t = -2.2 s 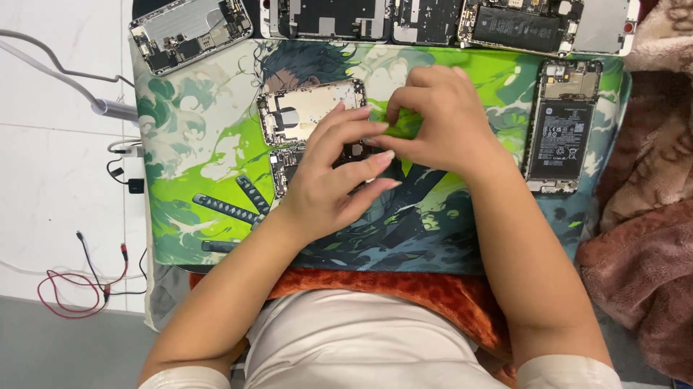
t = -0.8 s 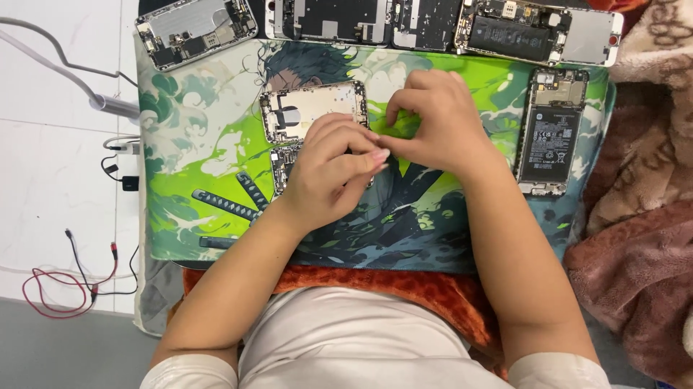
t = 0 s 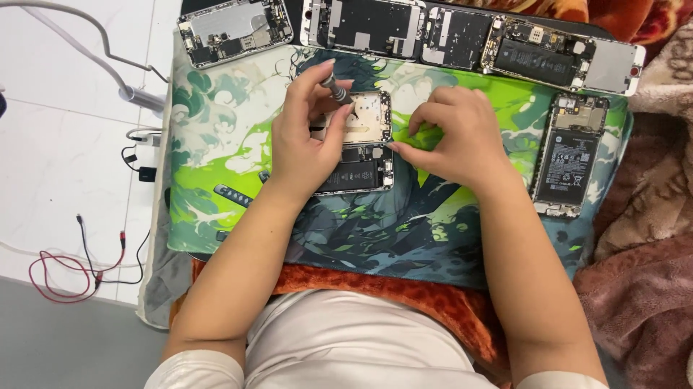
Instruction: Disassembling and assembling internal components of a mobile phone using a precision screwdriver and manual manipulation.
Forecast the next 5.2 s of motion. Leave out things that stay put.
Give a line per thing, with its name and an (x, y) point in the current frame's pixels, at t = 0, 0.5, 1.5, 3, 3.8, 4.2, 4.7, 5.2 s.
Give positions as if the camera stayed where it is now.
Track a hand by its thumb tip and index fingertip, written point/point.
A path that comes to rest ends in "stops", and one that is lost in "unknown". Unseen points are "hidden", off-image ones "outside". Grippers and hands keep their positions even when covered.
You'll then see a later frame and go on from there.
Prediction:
silver precision screwdriver: (339, 94) (347, 100) (374, 125) (379, 153) hidden hidden hidden hidden
left hand: (347, 110)/(330, 68) (358, 115)/(328, 71) (379, 129)/(378, 97) (386, 161)/(389, 131) (405, 174)/(406, 175) (401, 170)/(401, 172) (401, 179)/(409, 182) (416, 193)/(409, 187)
right hand: (396, 146)/(416, 135) (384, 134)/(381, 123) (390, 130)/(393, 129) (387, 143)/(402, 132) (384, 141)/(404, 133) (385, 144)/(405, 133) (384, 144)/(406, 130) (387, 147)/(405, 137)

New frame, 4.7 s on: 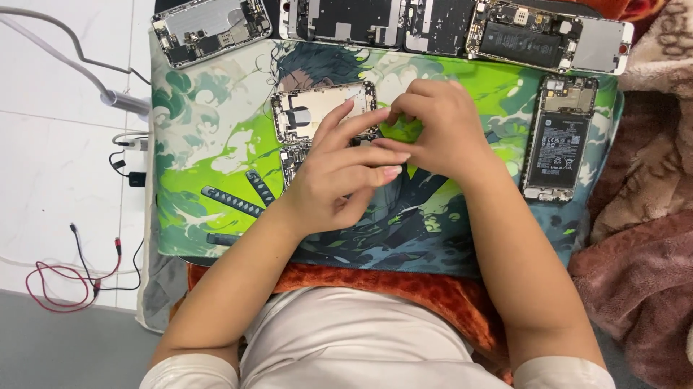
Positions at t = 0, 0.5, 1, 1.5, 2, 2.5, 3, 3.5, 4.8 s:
silver precision screwdriver: hidden hidden (369, 145) (302, 92) (300, 92) (286, 91) (284, 89) (287, 88) (305, 97)
left hand: (392, 174)/(401, 176) (408, 187)/(401, 181) (377, 153)/(378, 124) (314, 108)/(288, 63) (314, 108)/(283, 63) (300, 99)/(250, 60) (297, 97)/(245, 57) (304, 98)/(252, 57) (324, 107)/(288, 68)
right hand: (374, 137)/(396, 121) (378, 140)/(395, 129) (376, 135)/(392, 124) (382, 127)/(393, 122) (385, 125)/(387, 118) (333, 131)/(340, 123) (338, 127)/(340, 125) (343, 124)/(340, 120) (354, 119)/(354, 121)

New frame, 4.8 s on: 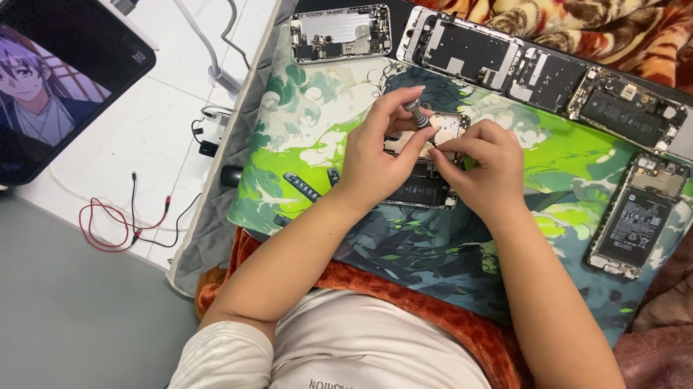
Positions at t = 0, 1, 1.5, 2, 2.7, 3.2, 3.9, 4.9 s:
silver precision screwdriver: (419, 117) (413, 121) (439, 159) (449, 176) (457, 189) hidden hidden (408, 123)
left hand: (431, 129)/(417, 89) (424, 131)/(408, 90) (447, 169)/(452, 138) (455, 184)/(467, 155) (455, 195)/(476, 176) (461, 220)/(468, 218) (442, 210)/(470, 214) (407, 136)/(413, 100)
right hand: (440, 147)/(442, 149) (457, 159)/(457, 151) (457, 167)/(474, 164) (454, 167)/(470, 165) (451, 169)/(472, 165) (451, 170)/(474, 168) (463, 170)/(475, 165) (465, 159)/(467, 157)

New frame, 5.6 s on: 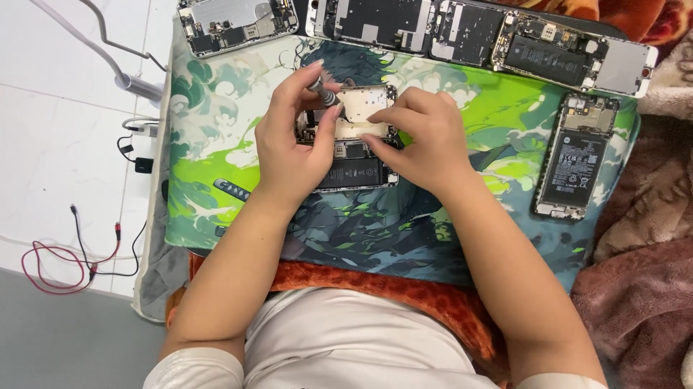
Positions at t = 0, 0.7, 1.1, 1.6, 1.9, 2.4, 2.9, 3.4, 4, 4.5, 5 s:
silver precision screwdriver: (327, 96) (328, 98) (330, 97) (339, 97) (338, 104) (369, 164) (377, 171) hidden hidden (348, 138) (333, 101)
left hand: (335, 111)/(317, 69) (337, 112)/(315, 68) (341, 112)/(320, 69) (349, 108)/(331, 64) (347, 110)/(329, 69) (376, 175)/(368, 149) (383, 180)/(381, 158) (404, 207)/(405, 189) (392, 188)/(396, 201) (358, 149)/(338, 117) (344, 111)/(327, 73)
right hand: (369, 137)/(374, 123) (361, 131)/(362, 128) (361, 132)/(364, 130) (373, 125)/(372, 123) (378, 128)/(372, 119) (384, 143)/(406, 134) (381, 146)/(404, 135) (393, 146)/(403, 135) (390, 146)/(405, 134) (388, 136)/(404, 135) (390, 125)/(391, 124)

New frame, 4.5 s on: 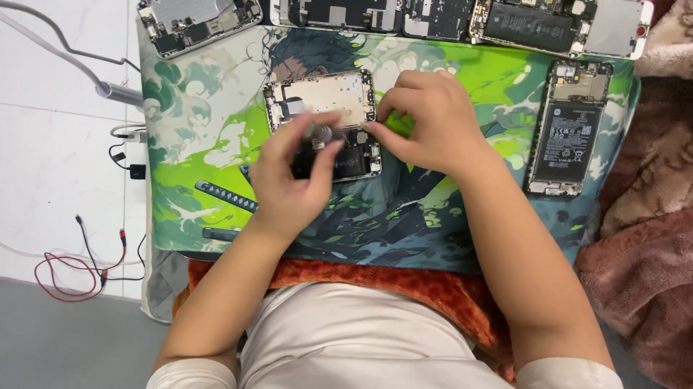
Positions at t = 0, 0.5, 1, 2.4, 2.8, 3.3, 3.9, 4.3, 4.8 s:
silver precision screwdriver: (323, 135) (305, 98) (311, 104) (319, 119) (330, 128) hidden hidden hidden (275, 88)
left hand: (337, 145)/(307, 115) (320, 106)/(293, 69) (329, 114)/(291, 74) (331, 128)/(310, 93) (338, 133)/(334, 103) (345, 142)/(349, 144) (341, 134)/(338, 142) (348, 135)/(335, 146) (291, 102)/(248, 61)
right hand: (372, 127)/(387, 124) (372, 116)/(373, 115) (352, 129)/(350, 121) (374, 129)/(383, 115) stops

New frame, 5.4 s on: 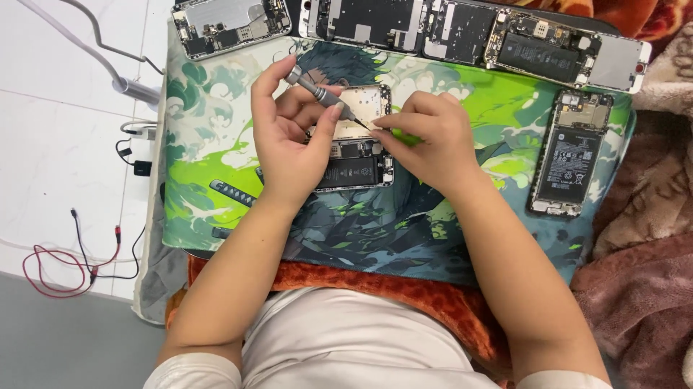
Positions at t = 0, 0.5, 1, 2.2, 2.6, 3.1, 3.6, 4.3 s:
silver precision screwdriver: (326, 97) (328, 97) (331, 102) (333, 106) (333, 106) (348, 132) (358, 139) hidden
left hand: (336, 115)/(293, 64) (340, 116)/(297, 67) (343, 119)/(302, 71) (346, 123)/(308, 78) (346, 122)/(308, 77) (360, 145)/(341, 106) (364, 147)/(363, 117) (367, 159)/(384, 163)
right hand: (377, 133)/(379, 126) (375, 136)/(376, 133) (375, 137)/(376, 134) (376, 138)/(378, 137) (376, 138)/(378, 137) (394, 133)/(401, 127) (387, 140)/(399, 133) (391, 140)/(405, 134)

